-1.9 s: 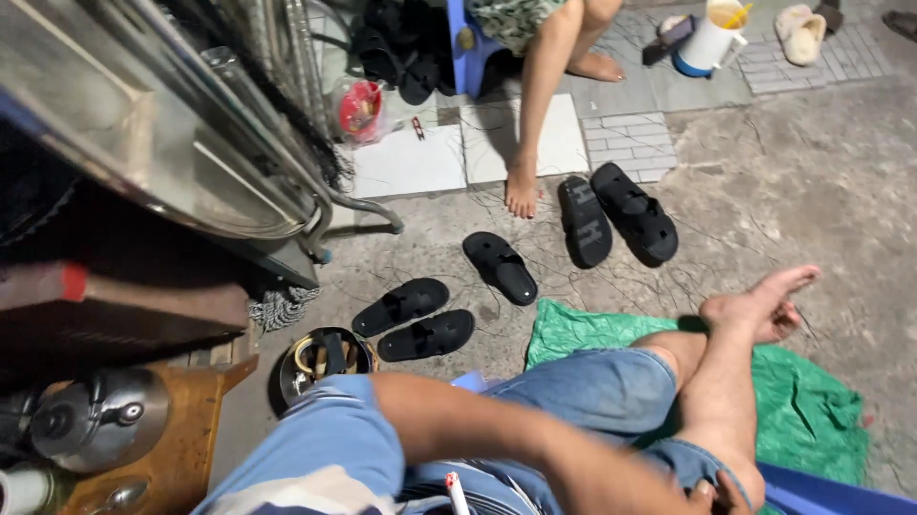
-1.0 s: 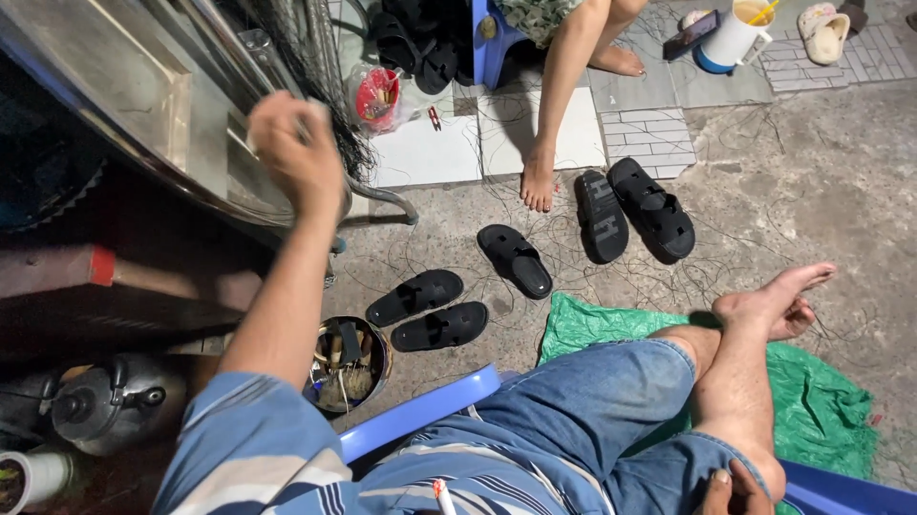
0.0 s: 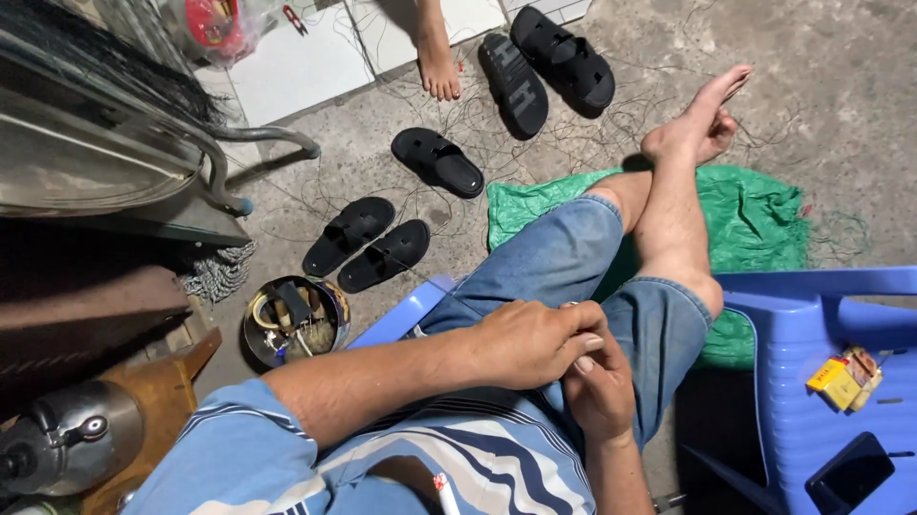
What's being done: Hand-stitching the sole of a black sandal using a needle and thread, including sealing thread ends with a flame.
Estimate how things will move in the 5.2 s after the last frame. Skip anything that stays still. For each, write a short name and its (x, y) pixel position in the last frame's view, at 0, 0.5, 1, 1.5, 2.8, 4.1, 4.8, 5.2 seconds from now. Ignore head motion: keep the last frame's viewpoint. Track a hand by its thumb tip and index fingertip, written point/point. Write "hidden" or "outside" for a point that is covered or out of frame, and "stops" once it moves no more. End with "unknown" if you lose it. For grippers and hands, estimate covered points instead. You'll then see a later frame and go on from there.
black slide sandal: (437, 162) (437, 162) (437, 162) (437, 162) (546, 159) (624, 352) (617, 345) (660, 347)
wooden-handled stitching awl: hidden hidden hidden hidden hidden (880, 396) (879, 397) (848, 436)
left hand: (598, 341)/(592, 337) (512, 244)/(534, 237) (422, 227)/(428, 220) (413, 270)/(411, 262) (517, 177)/(527, 162) (606, 372)/(644, 335) (613, 364)/(634, 325) (639, 368)/(667, 337)
right hand: (583, 355)/(569, 315) (741, 413)/(720, 410) (713, 127)/(719, 140) (754, 75)/(735, 106) (736, 382)/(773, 369) (869, 383)/(870, 370) (875, 397)/(881, 392) (843, 438)/(863, 419)

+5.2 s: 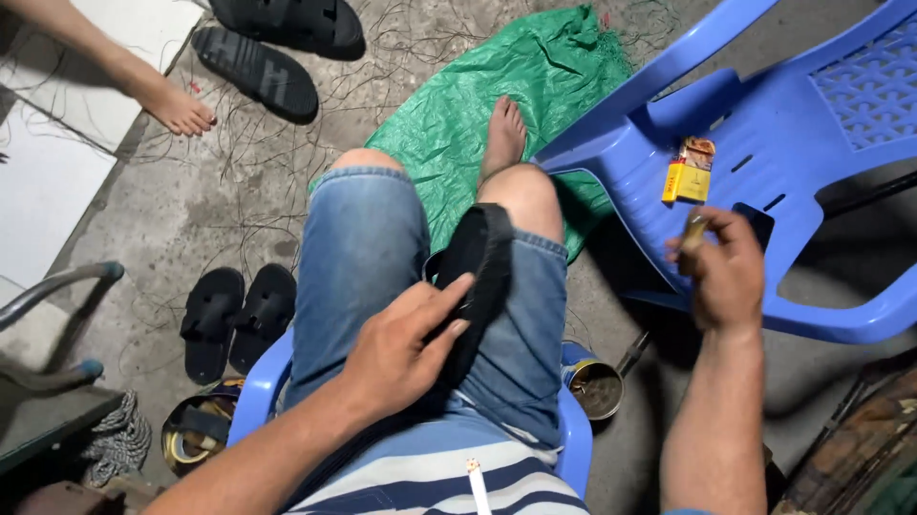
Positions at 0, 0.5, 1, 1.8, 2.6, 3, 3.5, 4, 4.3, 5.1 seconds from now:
black slide sandal: (470, 286) (457, 284) (449, 312) (444, 306) (444, 300) (445, 299) (448, 295) (447, 298) (446, 309) (446, 309)
wooden-handled stitching awl: (692, 236) (525, 297) (518, 309) (506, 296) (509, 285) (507, 280) (501, 281) (496, 290) (519, 297) (519, 297)
length of black thread: hidden hidden hidden hidden hidden hidden hidden hidden (431, 317) (363, 307)
left hand: (456, 323)/(464, 277) (452, 305)/(458, 256) (447, 330)/(447, 285) (444, 323)/(445, 298) (446, 316)/(445, 289) (448, 314)/(451, 285) (459, 317)/(463, 287) (452, 323)/(457, 289) (401, 381)/(420, 364) (222, 270)/(223, 230)
right hand: (688, 241)/(696, 212) (515, 313)/(495, 282) (504, 315)/(481, 286) (491, 309)/(472, 291) (492, 295)/(474, 282) (498, 292)/(473, 278) (498, 297)/(474, 279) (487, 309)/(473, 290) (491, 415)/(486, 397) (549, 379)/(542, 373)

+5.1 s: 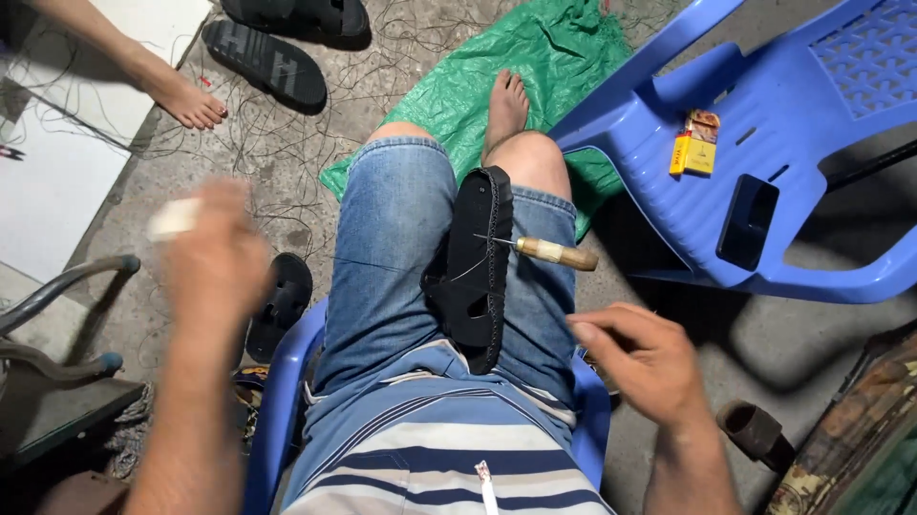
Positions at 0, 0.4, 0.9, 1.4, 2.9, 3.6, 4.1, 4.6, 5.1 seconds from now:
black slide sandal: (474, 269) (474, 269) (474, 269) (474, 268) (437, 255) (476, 277) stops
wooden-handled stitching awl: (546, 252) (546, 252) (540, 244) (520, 233) (559, 226) (552, 256) (814, 225) (621, 226) (579, 214)
length of black thread: (394, 267) (501, 305) (467, 242) hidden hidden (423, 285) (659, 232) (530, 272) (497, 249)
left hand: (256, 239)/(255, 201) (485, 314)/(496, 303) (458, 237)/(464, 220) (453, 257)/(486, 212) (419, 275)/(411, 195) (348, 315)/(355, 305) (243, 324)/(283, 339) (484, 265)/(502, 239) (485, 287)/(507, 265)
right hand: (577, 328)/(569, 324) (518, 301)/(506, 302) (518, 279)/(514, 248) (509, 264)/(492, 236) (521, 213)/(525, 208) (524, 252)/(525, 244) (797, 204)/(785, 208) (565, 242)/(564, 230) (526, 229)/(523, 221)

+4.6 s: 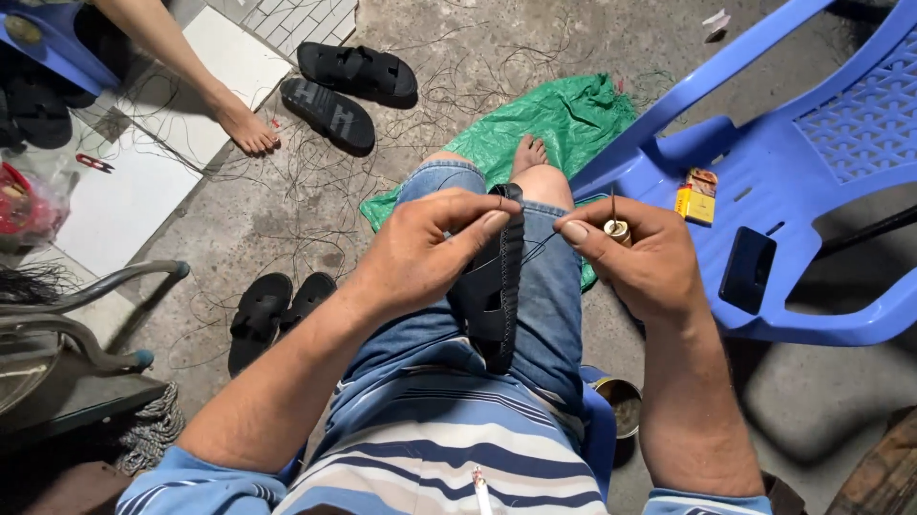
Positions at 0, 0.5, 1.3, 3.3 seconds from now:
wooden-handled stitching awl: (615, 227) (581, 215) (532, 258) hidden
length of black thread: (539, 246) (513, 232) (444, 236) (473, 177)
left hand: (503, 227)/(518, 212) (502, 261)/(520, 249) (409, 203)/(407, 204) (353, 206)/(370, 215)
right hand: (568, 229)/(567, 221) (537, 216)/(535, 211) (495, 257)/(492, 243) (727, 140)/(726, 143)

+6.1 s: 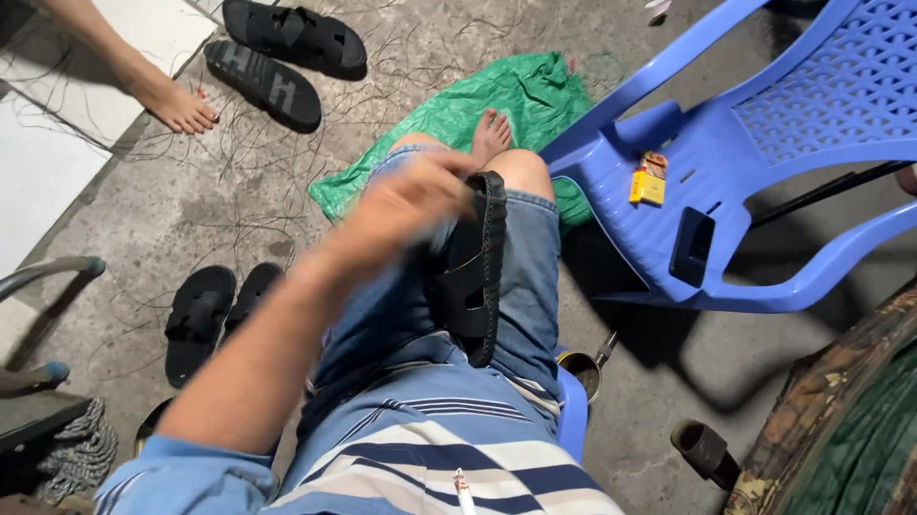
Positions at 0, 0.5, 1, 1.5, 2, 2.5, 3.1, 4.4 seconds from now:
length of black thread: hidden (387, 237) hidden hidden hidden hidden (518, 230) (464, 239)
left hand: (445, 198)/(455, 213) (275, 216)/(270, 209) (486, 245)/(477, 230) (480, 237)/(481, 233) (484, 234)/(487, 231) (471, 233)/(476, 234) (467, 234)/(505, 213) (438, 247)/(445, 241)

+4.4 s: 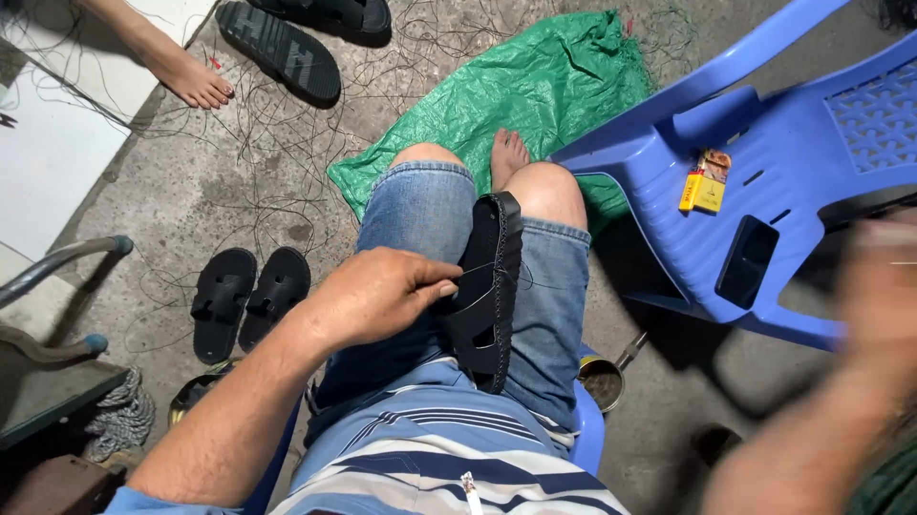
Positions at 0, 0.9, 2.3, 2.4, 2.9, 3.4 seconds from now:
black slide sandal: (486, 292) (512, 298) stops
wooden-handled stitching awl: hidden (586, 293) (562, 279) (561, 279) (554, 272) (562, 275)
length of black thread: (484, 267) (550, 280) (588, 207) (588, 207) (577, 198) (587, 196)
left hand: (452, 289)/(463, 274) (509, 306)/(524, 247) (517, 286)/(517, 275) (519, 284)/(520, 277) (521, 282)/(524, 276) (530, 281)/(543, 275)
right hand: (855, 240)/(881, 225) (555, 286)/(549, 277) (568, 296)/(542, 275) (567, 298)/(541, 275) (549, 292)/(533, 271) (551, 296)/(537, 272)

